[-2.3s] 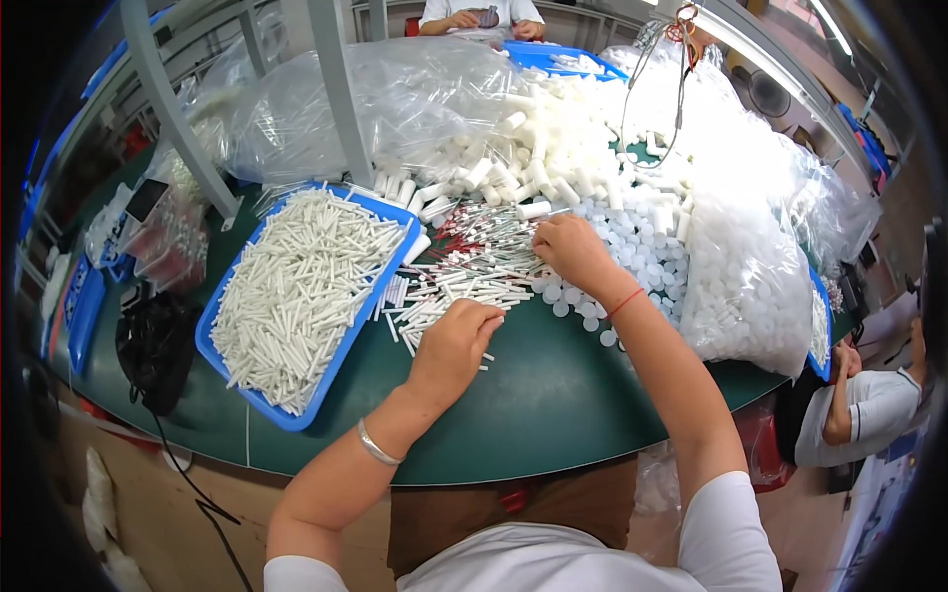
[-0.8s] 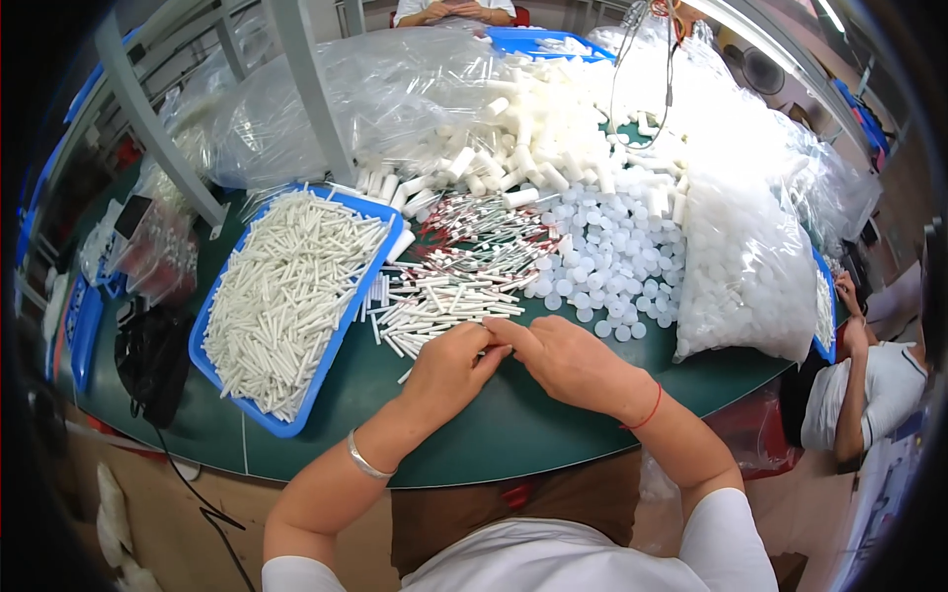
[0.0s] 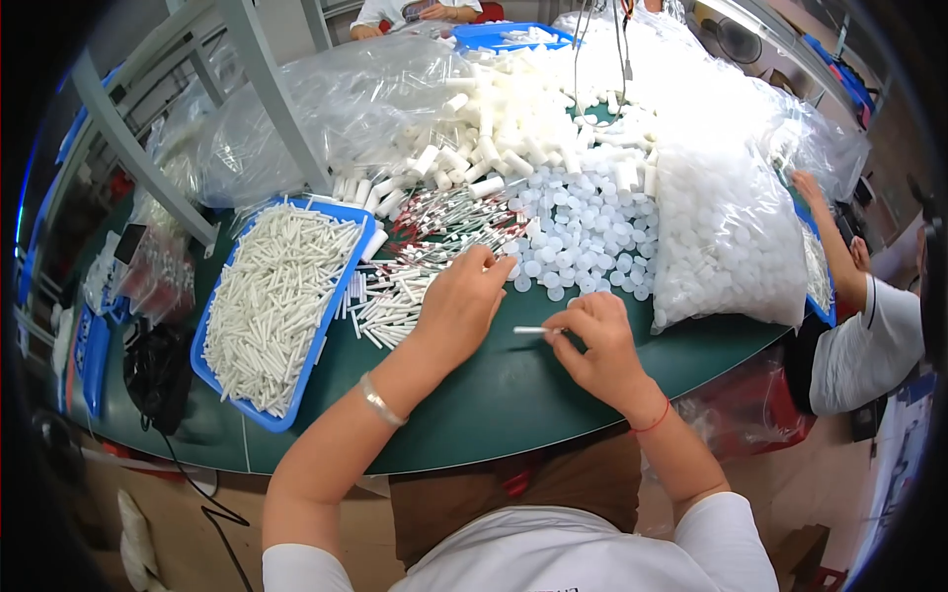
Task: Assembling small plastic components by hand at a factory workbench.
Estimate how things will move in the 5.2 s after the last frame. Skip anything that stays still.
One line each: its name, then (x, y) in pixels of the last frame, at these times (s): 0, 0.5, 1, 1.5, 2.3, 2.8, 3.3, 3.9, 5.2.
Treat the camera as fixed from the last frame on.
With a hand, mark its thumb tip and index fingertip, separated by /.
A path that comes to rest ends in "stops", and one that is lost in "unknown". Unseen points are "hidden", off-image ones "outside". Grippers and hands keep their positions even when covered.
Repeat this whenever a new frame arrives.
thin white tube: (530, 330) (585, 303) (585, 303) (585, 316) (557, 320) (578, 237) hidden hidden hidden
translucent round cap: hidden (516, 306) (520, 315) (515, 311) (519, 324) (544, 239) (560, 237) (517, 261) hidden
thick white cylinder: (486, 186) (486, 186) (486, 186) (486, 186) (486, 186) (486, 186) (486, 203) (499, 278) (531, 261)
left hand: (501, 290)/(508, 270) (512, 317)/(516, 292) (516, 329)/(520, 301) (513, 324)/(517, 297) (513, 325)/(518, 316) (498, 218)/(489, 209) (489, 211)/(483, 201) (503, 292)/(502, 271) (511, 190)/(508, 170)
right hand: (555, 336)/(556, 328) (565, 307)/(561, 297) (566, 306)/(561, 303) (559, 322)/(560, 314) (532, 328)/(536, 320) (550, 236)/(548, 239) (567, 226)/(559, 231) (518, 274)/(513, 263) (530, 276)/(536, 255)

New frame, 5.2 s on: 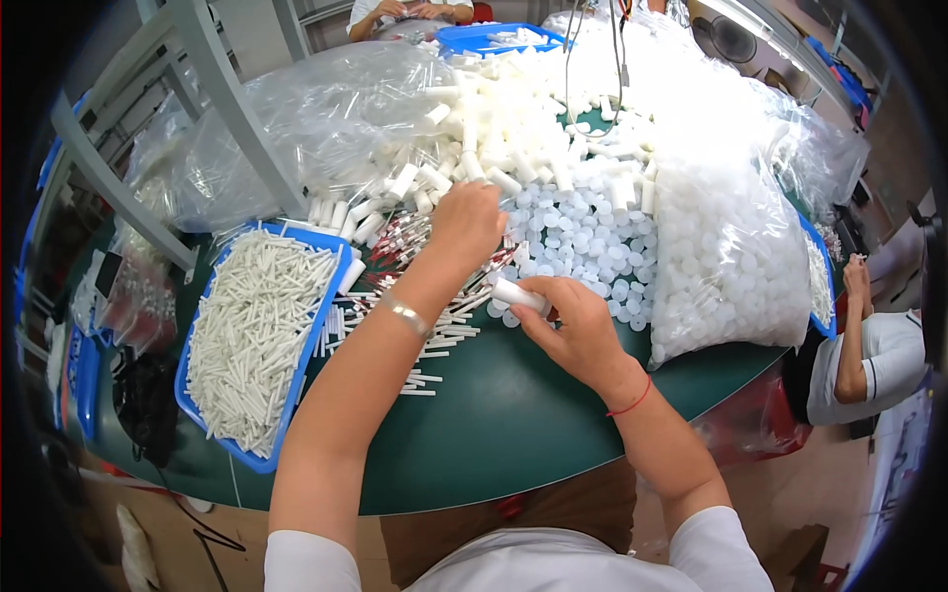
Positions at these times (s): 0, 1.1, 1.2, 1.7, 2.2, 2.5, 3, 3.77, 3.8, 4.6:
thick white cylinder: (520, 296) (524, 301) (514, 319) (471, 355) (485, 365) (490, 387) (468, 389) (574, 458) (599, 463) hidden
translucent round end cap: hidden (488, 295) (480, 312) (487, 331) (494, 352) (498, 376) (478, 372) (579, 477) (601, 483) hidden
left hand: (499, 211)/(496, 188) (498, 308)/(494, 288) (489, 320)/(482, 305) (496, 356)/(471, 359) (478, 342)/(490, 366) (483, 355)/(492, 394) (470, 342)/(486, 378) (534, 394)/(552, 427) (523, 386)/(541, 412) (426, 381)/(424, 376)
right hand: (519, 311)/(526, 289) (528, 310)/(522, 283) (517, 330)/(510, 306) (489, 367)/(474, 323) (486, 375)/(465, 331) (486, 399)/(439, 351) (486, 356)/(441, 341) (577, 473)/(585, 411) (596, 479)/(608, 419) (619, 458)/(620, 453)

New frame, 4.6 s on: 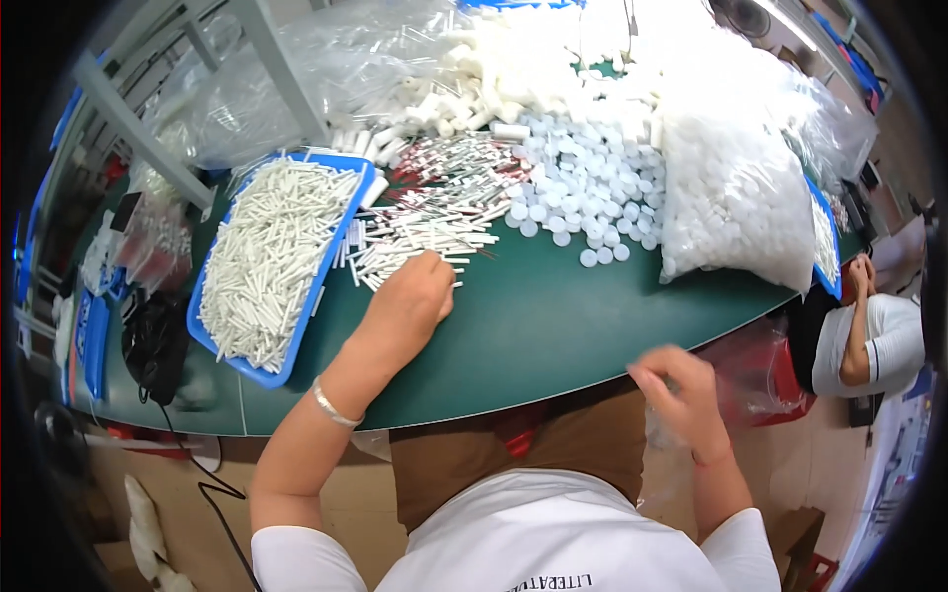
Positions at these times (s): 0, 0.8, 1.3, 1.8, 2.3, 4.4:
thin white tube: hidden (460, 245) (450, 261) (531, 246) (614, 234) hidden
small component with red wires: hidden (483, 246) (490, 255) (537, 247) (581, 241) hidden
translucent round cap: hidden hidden hidden hidden (539, 242) (567, 191)
thick white cylinder: (511, 132) (511, 132) (511, 132) (511, 132) (511, 132) (512, 196)
left hand: (446, 288)/(445, 282) (461, 255)/(468, 244) (467, 262)/(469, 254) (517, 273)/(519, 263) (539, 251)/(542, 227) (512, 207)/(509, 192)
right hand: (637, 372)/(638, 369) (502, 254)/(506, 245) (517, 262)/(518, 252) (537, 292)/(539, 278) (596, 239)/(591, 237) (574, 196)/(566, 191)

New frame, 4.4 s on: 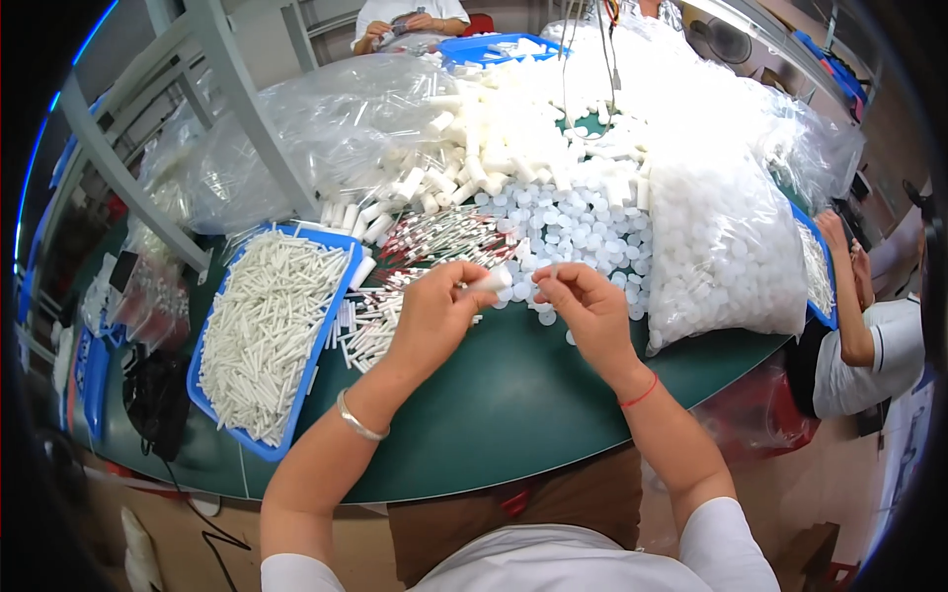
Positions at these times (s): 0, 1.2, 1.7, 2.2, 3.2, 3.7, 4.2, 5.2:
thick white cylinder: (489, 281) (493, 342) (545, 285) (552, 269) (502, 347) (508, 356) (490, 368) (667, 469)
translucent round end cap: hidden hidden hidden (515, 269) (507, 341) (511, 352) (496, 357) (658, 488)
left hand: (488, 294)/(485, 278) (490, 338)/(478, 309) (537, 226)/(513, 214) (510, 278)/(517, 257) (494, 326)/(506, 349) (496, 335)/(507, 375) (490, 325)/(506, 367) (477, 358)/(477, 344)
right hand: (549, 282)/(541, 276) (507, 357)/(495, 324) (540, 299)/(549, 279) (552, 283)/(552, 266) (500, 363)/(496, 328) (499, 361)/(463, 336) (507, 340)/(465, 326) (651, 489)/(675, 446)

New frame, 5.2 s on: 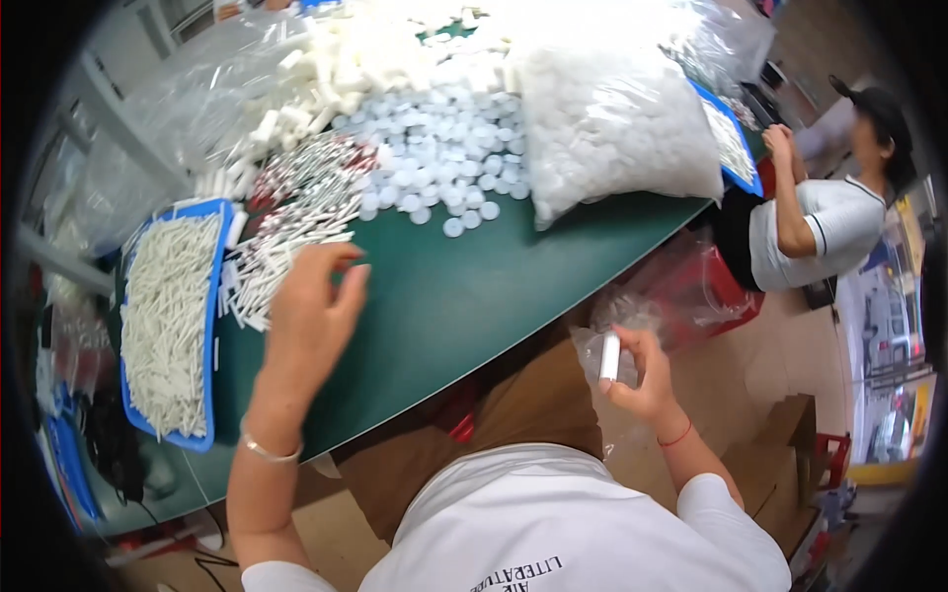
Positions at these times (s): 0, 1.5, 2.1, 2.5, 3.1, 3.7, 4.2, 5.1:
small component with red wires: hidden (335, 175) (348, 215) (349, 219) (366, 187) (383, 156) (359, 197) hidden
translucent round cap: hidden hidden hidden hidden hidden (374, 199) (326, 209) (356, 227)
left hand: (363, 277)/(359, 263) (342, 246)/(347, 240) (336, 245)/(347, 241) (342, 247)/(351, 238) (344, 241)/(349, 236) (377, 209)/(372, 192) (318, 214)/(329, 197) (354, 233)/(351, 223)
right hand: (598, 384)/(612, 334) (344, 177)/(346, 177) (349, 213)/(354, 212) (350, 218)/(357, 214) (353, 224)/(360, 226) (390, 157)/(391, 161) (376, 197)/(377, 194) (370, 222)/(375, 223)

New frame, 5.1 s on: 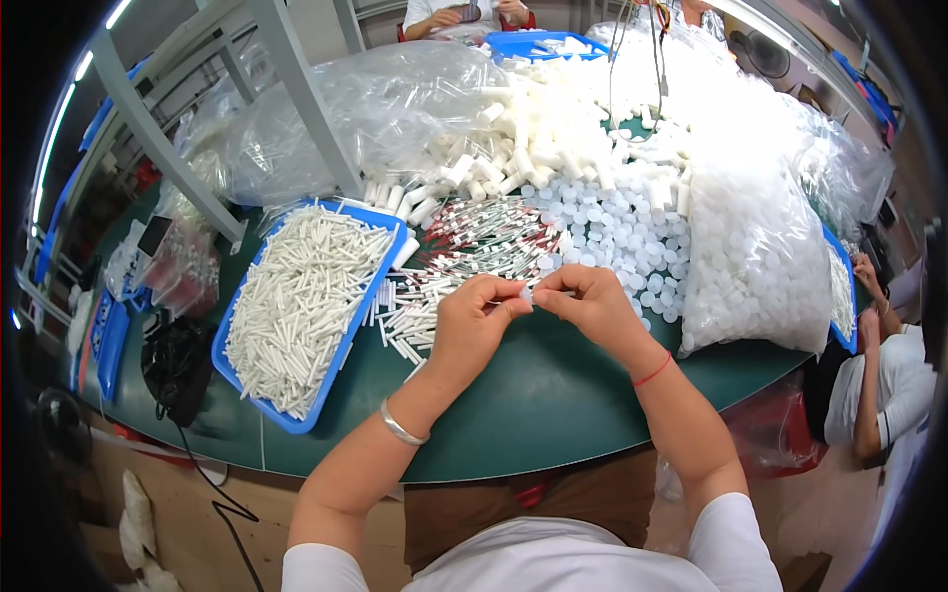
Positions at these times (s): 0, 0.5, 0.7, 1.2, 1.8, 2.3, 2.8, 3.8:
translucent round cap: (526, 296) (558, 262) (569, 252) (520, 282) (519, 296) hidden hidden hidden
thick white cylinder: hidden hidden (466, 168) (498, 298) (503, 319) (507, 325) (516, 319) (530, 279)
left hand: (524, 301)/(522, 290) (469, 174)/(459, 165) (464, 181)/(458, 171) (513, 308)/(504, 289) (498, 303)/(515, 311) (502, 314)/(510, 319) (512, 306)/(494, 275) (497, 298)/(504, 278)
right hand: (541, 297)/(542, 297) (565, 260)/(572, 269) (577, 248)/(579, 256) (521, 296)/(522, 280) (524, 304)/(525, 294) (535, 319)/(528, 309) (521, 329)/(514, 301) (531, 293)/(525, 269)

